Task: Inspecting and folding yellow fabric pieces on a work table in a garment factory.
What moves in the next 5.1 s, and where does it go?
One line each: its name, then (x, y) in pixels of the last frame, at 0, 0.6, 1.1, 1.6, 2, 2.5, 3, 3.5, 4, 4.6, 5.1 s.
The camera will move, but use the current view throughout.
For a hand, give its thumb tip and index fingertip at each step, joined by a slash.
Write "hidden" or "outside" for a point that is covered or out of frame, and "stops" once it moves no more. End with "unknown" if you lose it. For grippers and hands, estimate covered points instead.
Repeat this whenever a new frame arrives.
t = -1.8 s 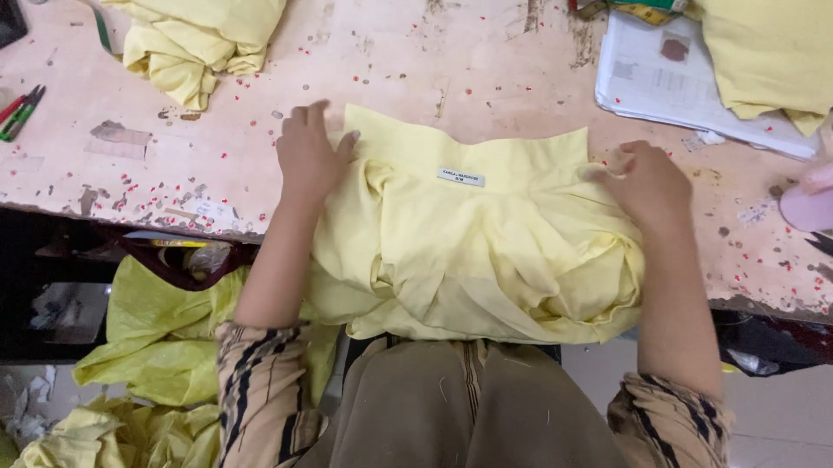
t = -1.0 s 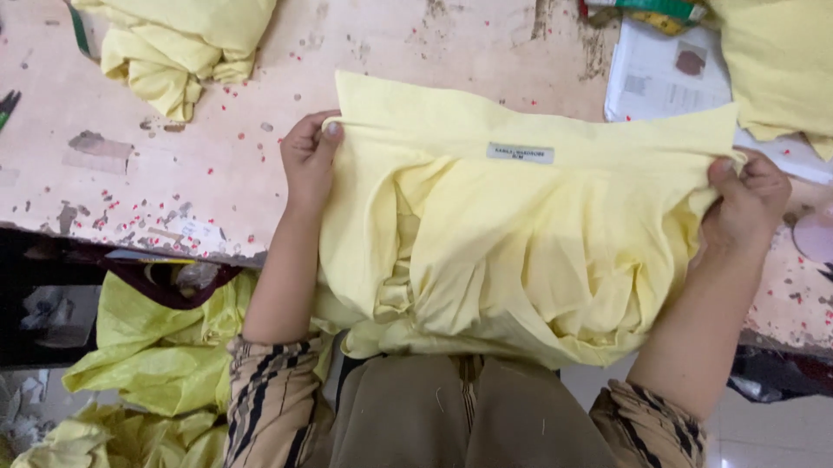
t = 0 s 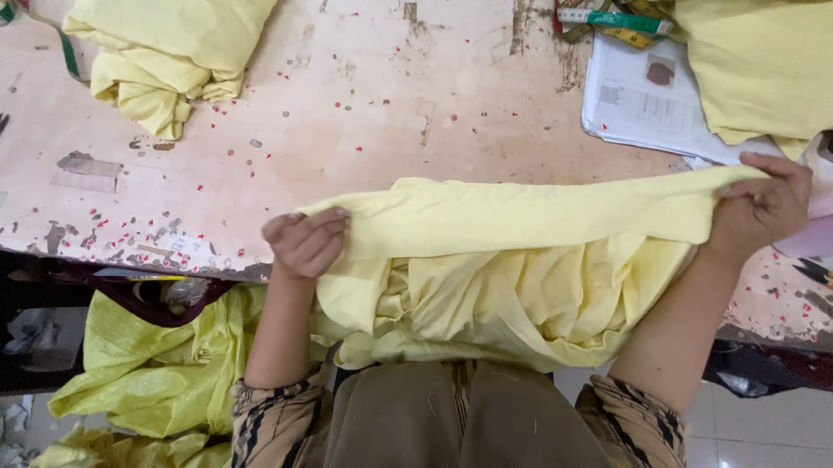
pale yellow collared shirt: (501, 270) (491, 277) (471, 284) (459, 268) (222, 318) (430, 258) (429, 260) (425, 283) (426, 287) (451, 235) (467, 216)
left hand: (346, 215)/(343, 231) (323, 216)/(342, 194) (319, 224)/(297, 232) (393, 203)/(403, 202) (81, 161)/(105, 145) (391, 161)/(391, 144) (415, 162)/(421, 150) (452, 265)/(465, 259) (446, 188)/(439, 168) (250, 165)/(240, 130) (474, 311)/(484, 306)
right hand: (738, 182)/(723, 193) (659, 196)/(656, 185) (624, 232)/(621, 229) (396, 249)/(394, 237) (370, 369)/(343, 348) (512, 183)/(564, 126) (503, 193)/(500, 154) (514, 152)/(507, 151) (442, 202)/(443, 148) (670, 99)/(678, 104) (676, 113)/(674, 122)

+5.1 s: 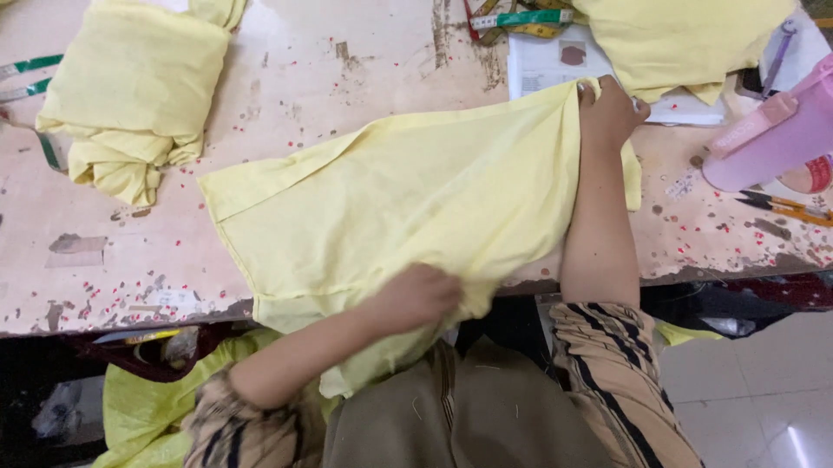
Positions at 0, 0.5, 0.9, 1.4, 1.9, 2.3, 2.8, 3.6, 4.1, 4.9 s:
pale yellow collared shirt: (423, 214) (403, 198) (392, 216) (421, 219) (429, 214) (435, 207) (433, 209) (428, 207) (423, 204) (442, 222)
left hand: (441, 297)/(450, 292) (397, 258)/(381, 219) (233, 243)/(245, 223) (304, 268)/(314, 239) (263, 185)/(260, 186) (276, 134)/(286, 129) (237, 219)/(231, 202) (211, 133)/(188, 122) (226, 143)/(215, 137) (212, 160)/(191, 152)
right hand: (589, 84)/(591, 92) (566, 90)/(575, 92) (569, 89)/(575, 87) (575, 98)/(584, 95) (586, 97)/(594, 93) (584, 97)/(593, 94) (585, 98)/(596, 94) (587, 93)/(598, 88) (591, 89)/(593, 81) (617, 100)/(620, 97)

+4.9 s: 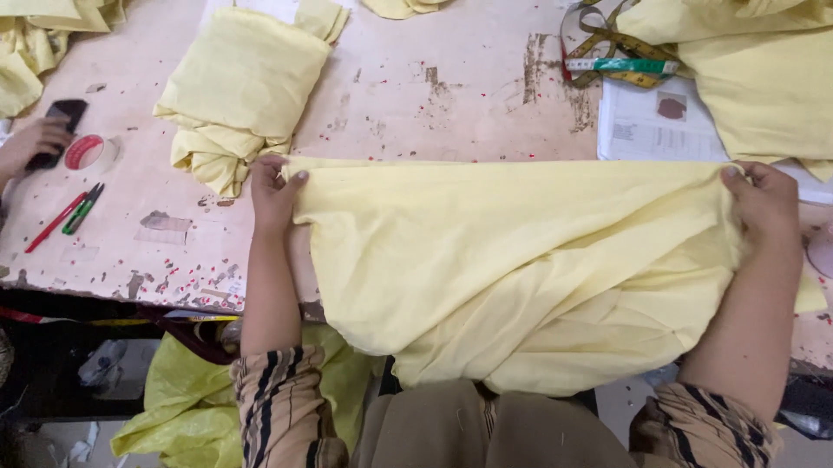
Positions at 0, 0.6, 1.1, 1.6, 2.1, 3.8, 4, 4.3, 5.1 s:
pale yellow collared shirt: (514, 266) (517, 268) (515, 265) (513, 262) (510, 272) (501, 272) (491, 270) (466, 276) (515, 262)
left hand: (304, 172)/(288, 163) (288, 171)/(278, 159) (287, 174)/(284, 170) (276, 172)/(274, 163) (289, 180)/(286, 174) (279, 187)/(278, 180) (303, 166)/(298, 163) (422, 171)/(421, 159) (461, 230)/(427, 233)
right hand: (723, 168)/(727, 165) (737, 172)/(737, 172) (736, 166)/(736, 170) (733, 168)/(740, 169) (714, 169)/(721, 174) (719, 187)/(702, 172) (668, 142)/(661, 117) (445, 198)/(442, 118) (625, 59)/(626, 60)

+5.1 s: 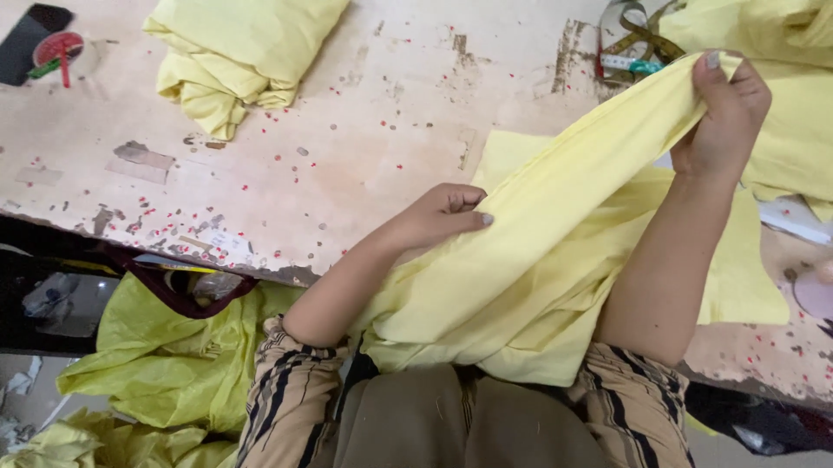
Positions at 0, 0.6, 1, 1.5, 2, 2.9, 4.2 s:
pale yellow collared shirt: (540, 260) (550, 258) (564, 272) (564, 268) (540, 300) (583, 243) (584, 244)
left hand: (494, 218)/(455, 216) (447, 294)/(436, 292) (404, 254)/(420, 255) (438, 264)/(433, 258) (505, 266)/(494, 257) (389, 208)/(394, 194) (374, 208)/(390, 226)
right hand: (698, 60)/(699, 62) (757, 72)/(746, 57) (790, 90)/(803, 104) (827, 81)/(828, 96) (539, 259)/(516, 238) (727, 95)/(724, 106) (729, 98)/(749, 98)

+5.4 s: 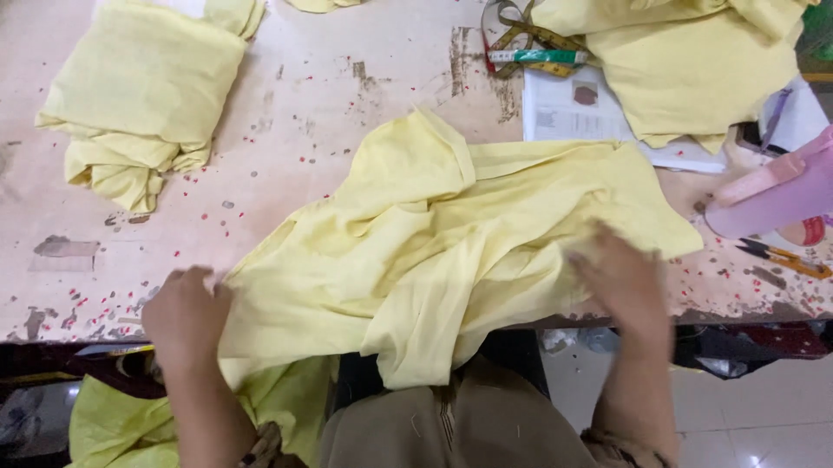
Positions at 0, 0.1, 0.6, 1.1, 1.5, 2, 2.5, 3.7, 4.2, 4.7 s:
pale yellow collared shirt: (442, 247) (419, 244) (340, 296) (346, 194) (363, 228) (330, 241) (437, 219) (436, 222) stops
left hand: (222, 281)/(218, 274) (265, 255)/(260, 233) (340, 180)/(328, 159) (145, 122)/(102, 89) (247, 211)/(216, 231) (289, 248)/(279, 273) (366, 318)/(356, 253) (355, 178)/(348, 148) (384, 200)/(379, 183) (336, 162)/(357, 165)
right hand: (567, 246)/(577, 228) (516, 230)/(520, 213) (447, 195)/(440, 168) (598, 100)/(591, 97) (551, 203)/(558, 164) (370, 337)/(353, 235) (572, 133)/(581, 87) (524, 148)/(520, 149) (425, 200)/(423, 175) (421, 210)/(425, 210)

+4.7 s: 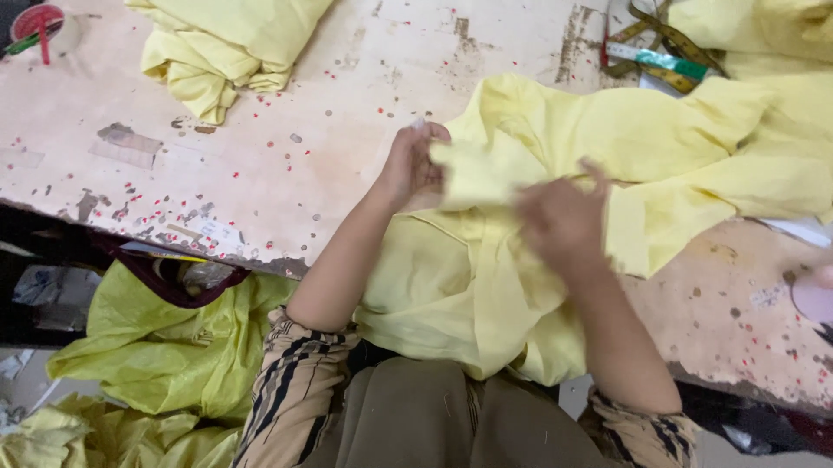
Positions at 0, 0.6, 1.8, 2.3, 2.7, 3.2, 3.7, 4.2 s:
pale yellow collared shirt: (521, 227) (505, 223) (538, 251) (540, 245) (543, 248) (545, 242) (550, 245) (582, 249)
left hand: (433, 126)/(452, 135) (454, 152)/(446, 104) (420, 123)/(417, 94) (487, 174)/(486, 160) (492, 184)/(489, 171) (481, 188)/(484, 165) (487, 189)/(490, 182) (486, 194)/(490, 195)
right hand: (513, 204)/(517, 205) (473, 239)/(467, 238) (532, 188)/(528, 185) (533, 187)/(528, 190) (540, 182)/(544, 172) (529, 189)/(541, 182) (537, 190)/(549, 186) (659, 170)/(669, 134)

